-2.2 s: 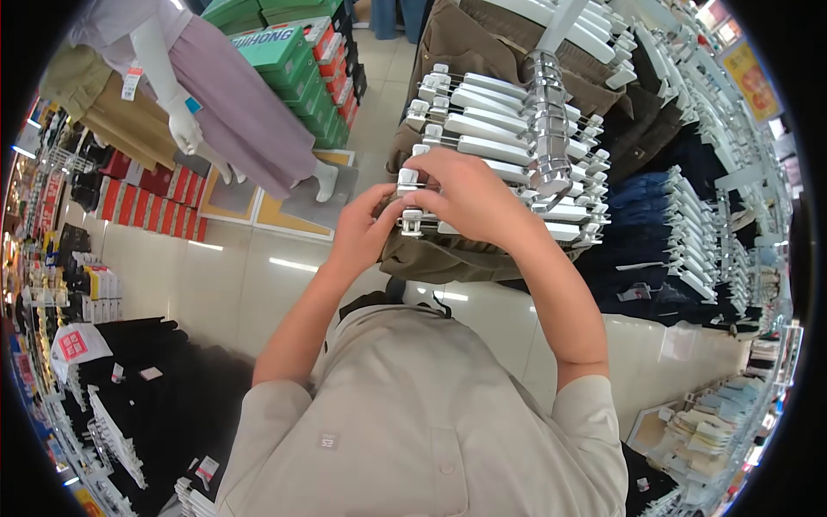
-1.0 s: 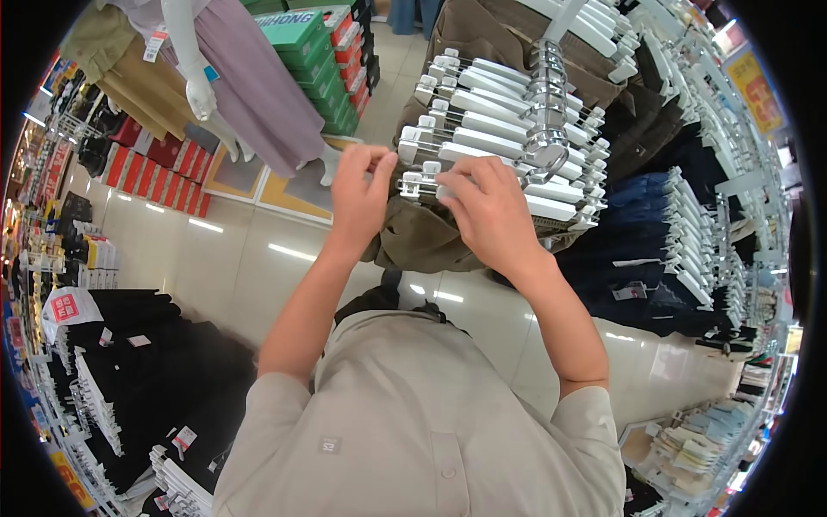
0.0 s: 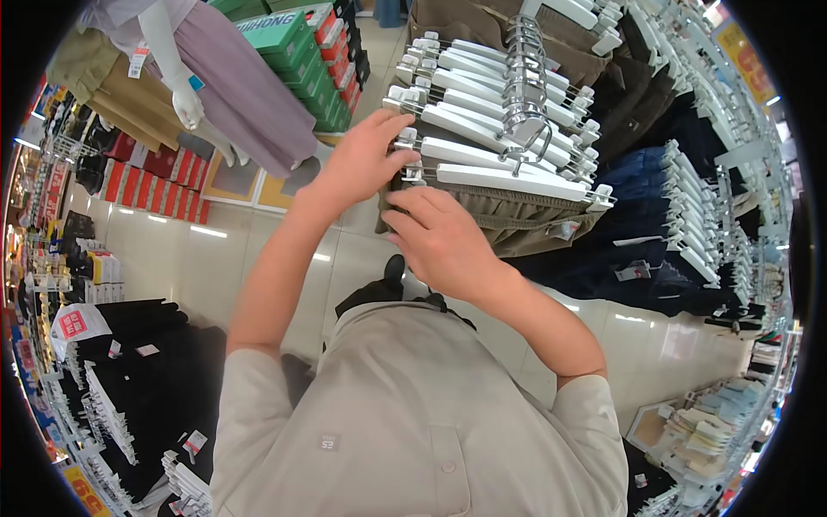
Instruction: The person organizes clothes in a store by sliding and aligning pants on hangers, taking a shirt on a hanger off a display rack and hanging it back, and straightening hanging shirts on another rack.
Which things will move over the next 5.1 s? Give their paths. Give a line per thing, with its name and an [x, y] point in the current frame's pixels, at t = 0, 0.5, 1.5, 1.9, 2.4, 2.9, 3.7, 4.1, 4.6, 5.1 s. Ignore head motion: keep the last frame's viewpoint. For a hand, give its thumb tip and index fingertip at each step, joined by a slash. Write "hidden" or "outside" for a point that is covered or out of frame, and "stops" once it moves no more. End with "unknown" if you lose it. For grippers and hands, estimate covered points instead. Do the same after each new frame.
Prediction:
olive pants on white clip hanger: [507, 213] [522, 217] [507, 221] [500, 223] [501, 221] [499, 217] [508, 218] [507, 214] [485, 216] [485, 216]
olive pants on white clip hanger: [481, 159] [476, 165] [469, 167] [464, 166] [464, 163] [481, 157] stops
left hand: [413, 154]/[409, 119] [409, 163]/[404, 148] [403, 155]/[400, 141] [405, 160]/[403, 138] [404, 160]/[409, 133] [408, 179]/[392, 168] [387, 184]/[389, 183] [392, 182]/[391, 181] [386, 199]/[384, 184] [417, 294]/[425, 284]
right hand: [398, 242]/[396, 221] [401, 206]/[415, 191] [373, 182]/[390, 194] [371, 179]/[378, 191] [373, 183]/[376, 180] [410, 177]/[407, 150] [402, 178]/[407, 170] [405, 184]/[407, 166] [435, 274]/[437, 260] [430, 304]/[433, 296]

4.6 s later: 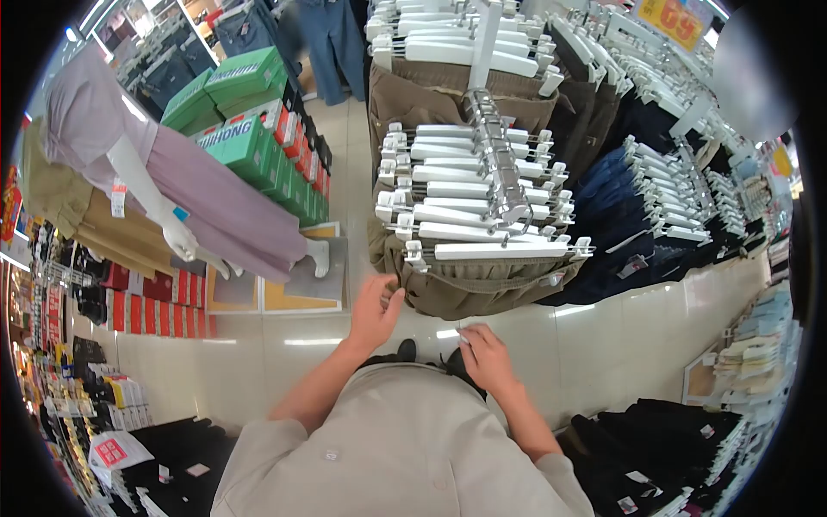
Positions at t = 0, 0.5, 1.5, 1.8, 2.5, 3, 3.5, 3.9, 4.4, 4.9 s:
left hand: [401, 295]/[395, 281] [451, 363]/[454, 352] [594, 355]/[592, 349] [595, 346]/[592, 343] [664, 266]/[667, 258] [673, 266]/[675, 254] [714, 314]/[716, 312] [730, 335]/[731, 334] [736, 340]/[734, 339] [744, 330]/[741, 328]
right hand: [464, 344]/[461, 332] [466, 368]/[466, 361] [602, 361]/[601, 356] [614, 362]/[613, 359] [694, 274]/[706, 263] [691, 259]/[693, 256] [694, 316]/[696, 304] [707, 333]/[708, 326] [717, 316]/[716, 313] [724, 292]/[723, 288]

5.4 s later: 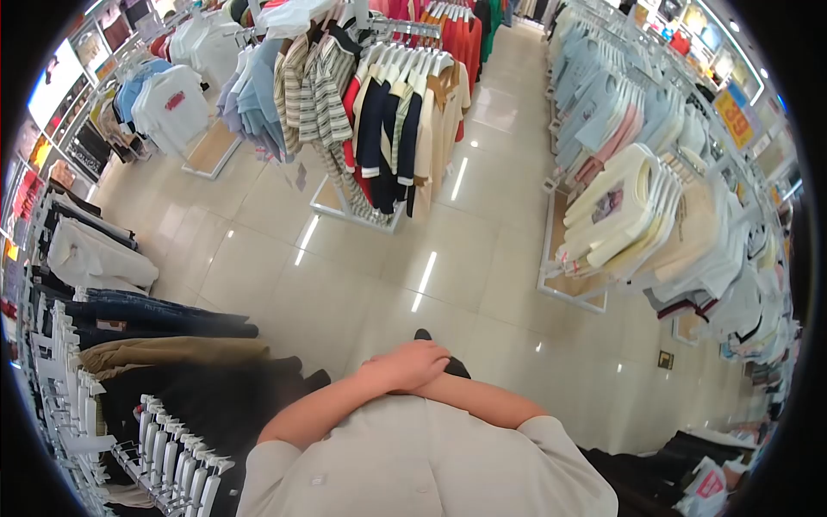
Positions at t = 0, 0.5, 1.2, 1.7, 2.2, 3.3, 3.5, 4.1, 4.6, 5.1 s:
lavender top on white hanger: [231, 106] [231, 106] [231, 106] [231, 106] [231, 106] [231, 106] [249, 92] [266, 93] [259, 91] [270, 98]
gray-lavender top on white hanger: hidden hidden [239, 104] [239, 104] [239, 104] [239, 104] [239, 104] [282, 67] [288, 77] [301, 103]
light blue top on white hanger: hidden hidden [251, 107] [251, 107] [251, 107] [251, 107] [251, 107] [251, 107] [251, 107] [309, 77]
light blue top on white hanger: hidden hidden hidden [264, 88] [264, 88] [264, 88] [264, 88] [264, 88] [264, 88] [322, 77]
left hand: [442, 363]/[445, 358] [397, 315]/[391, 312] [324, 257]/[322, 257] [282, 247]/[282, 246] [247, 245]/[248, 247] [200, 148]/[203, 148] [190, 146]/[192, 146] [186, 131]/[189, 131] [225, 55]/[229, 53] [282, 42]/[295, 37]
right hand: [370, 384]/[364, 375] [429, 304]/[431, 301] [336, 253]/[341, 251] [287, 237]/[293, 237] [243, 223]/[248, 222] [214, 81]/[219, 73] [231, 71]/[238, 55] [247, 72]/[256, 61] [240, 65]/[247, 59] [266, 63]/[273, 59]

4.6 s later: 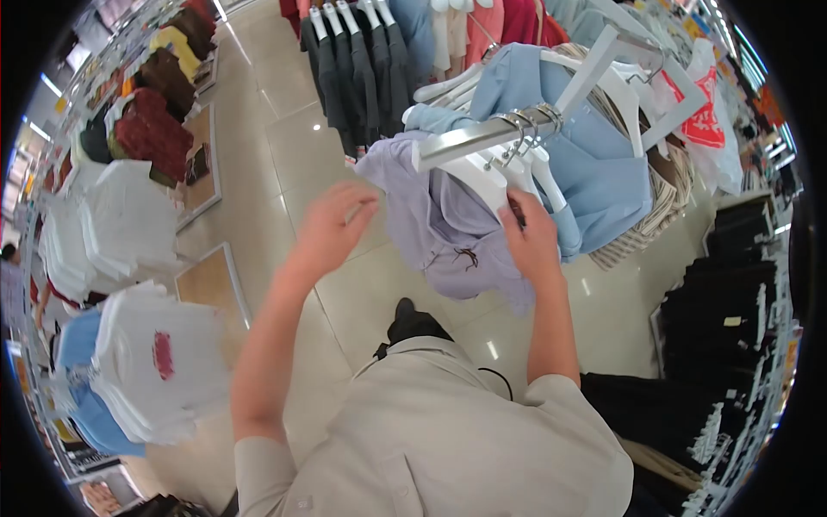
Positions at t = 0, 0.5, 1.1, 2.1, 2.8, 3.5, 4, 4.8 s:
gray-lavender top on white hanger: [514, 178] [492, 198] [494, 220] [494, 220] [494, 220] [479, 200] [476, 178] [476, 178]
light blue top on white hanger: [530, 187] [490, 142] [499, 150] [505, 165] [527, 201] [501, 178] [497, 166] [497, 166]
light blue top on white hanger: [553, 196] [507, 147] [536, 179] [548, 220] [548, 220] [548, 220] [526, 195] [520, 187]
left hand: [373, 210]/[371, 196] [440, 111]/[430, 91] [458, 103]/[458, 96] [437, 86]/[439, 86] [480, 135]/[496, 132] [434, 133]/[453, 128] [461, 110]/[462, 100] [468, 123]/[484, 118]
right hand: [509, 213]/[513, 190] [534, 180]/[544, 167] [554, 183]/[566, 176] [520, 219]/[538, 211] [530, 248]/[555, 240] [538, 231]/[558, 223] [557, 233]/[576, 224] [545, 214]/[561, 209]

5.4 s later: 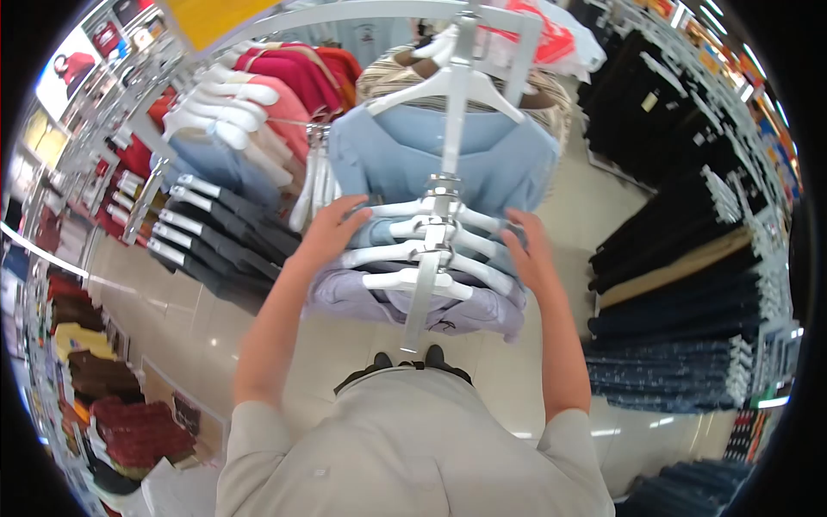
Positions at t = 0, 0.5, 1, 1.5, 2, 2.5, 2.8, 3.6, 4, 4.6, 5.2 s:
dark gray T-shirt on white hanger: [204, 274] [204, 274] [204, 274] [204, 274] [204, 274] [195, 275] [203, 270] [188, 309] [175, 331] [186, 311] [197, 339]
left hand: [366, 216]/[365, 201] [336, 307]/[327, 291] [373, 370]/[370, 356] [293, 446]/[283, 433] [259, 467]/[250, 456] [207, 424]/[206, 420] [185, 371]/[185, 367] [143, 311]/[126, 286] [132, 323]/[128, 312] [117, 305]/[122, 300] [126, 356]/[121, 341]
right hand: [505, 234]/[510, 214] [457, 356]/[456, 359] [378, 394]/[383, 394] [275, 466]/[277, 463] [236, 482]/[240, 476] [169, 277]/[163, 259] [177, 267]/[183, 260] [158, 308]/[156, 300] [144, 316]/[137, 296] [158, 317]/[165, 311] [187, 307]/[192, 293]

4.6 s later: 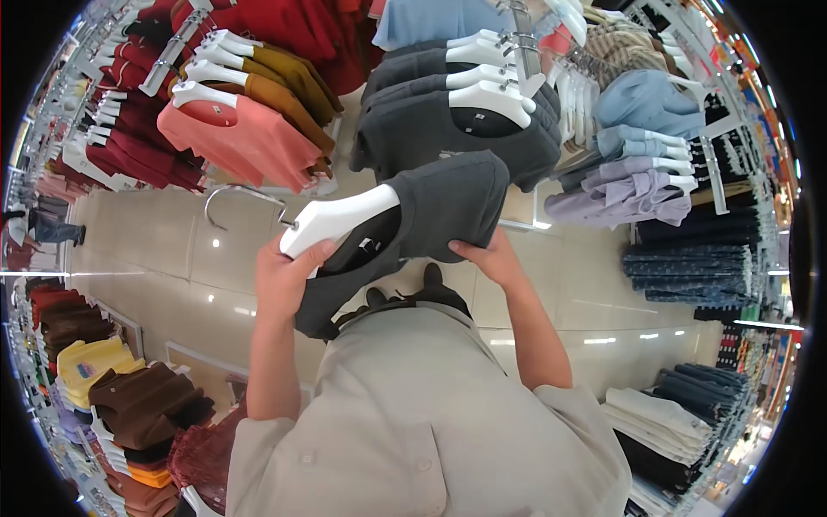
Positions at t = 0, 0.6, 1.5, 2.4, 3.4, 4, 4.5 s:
dark gray T-shirt on white hanger: [407, 233] [454, 267] [464, 249] [451, 254] [435, 294] [438, 284] [455, 293]
dark gray T-shirt on white hanger: [452, 140] [452, 140] [452, 140] [458, 155] [471, 253] [467, 256] [482, 261]
left hand: [329, 245]/[323, 233] [430, 341]/[446, 310] [445, 278]/[466, 242] [479, 250]/[488, 224] [468, 274]/[484, 252] [470, 267]/[483, 243] [494, 278]/[508, 236]
right hand: [452, 240]/[451, 228] [509, 211]/[489, 193] [562, 179]/[564, 158] [511, 131]/[512, 119] [540, 246]/[532, 227] [523, 281]/[511, 241] [542, 268]/[531, 231]

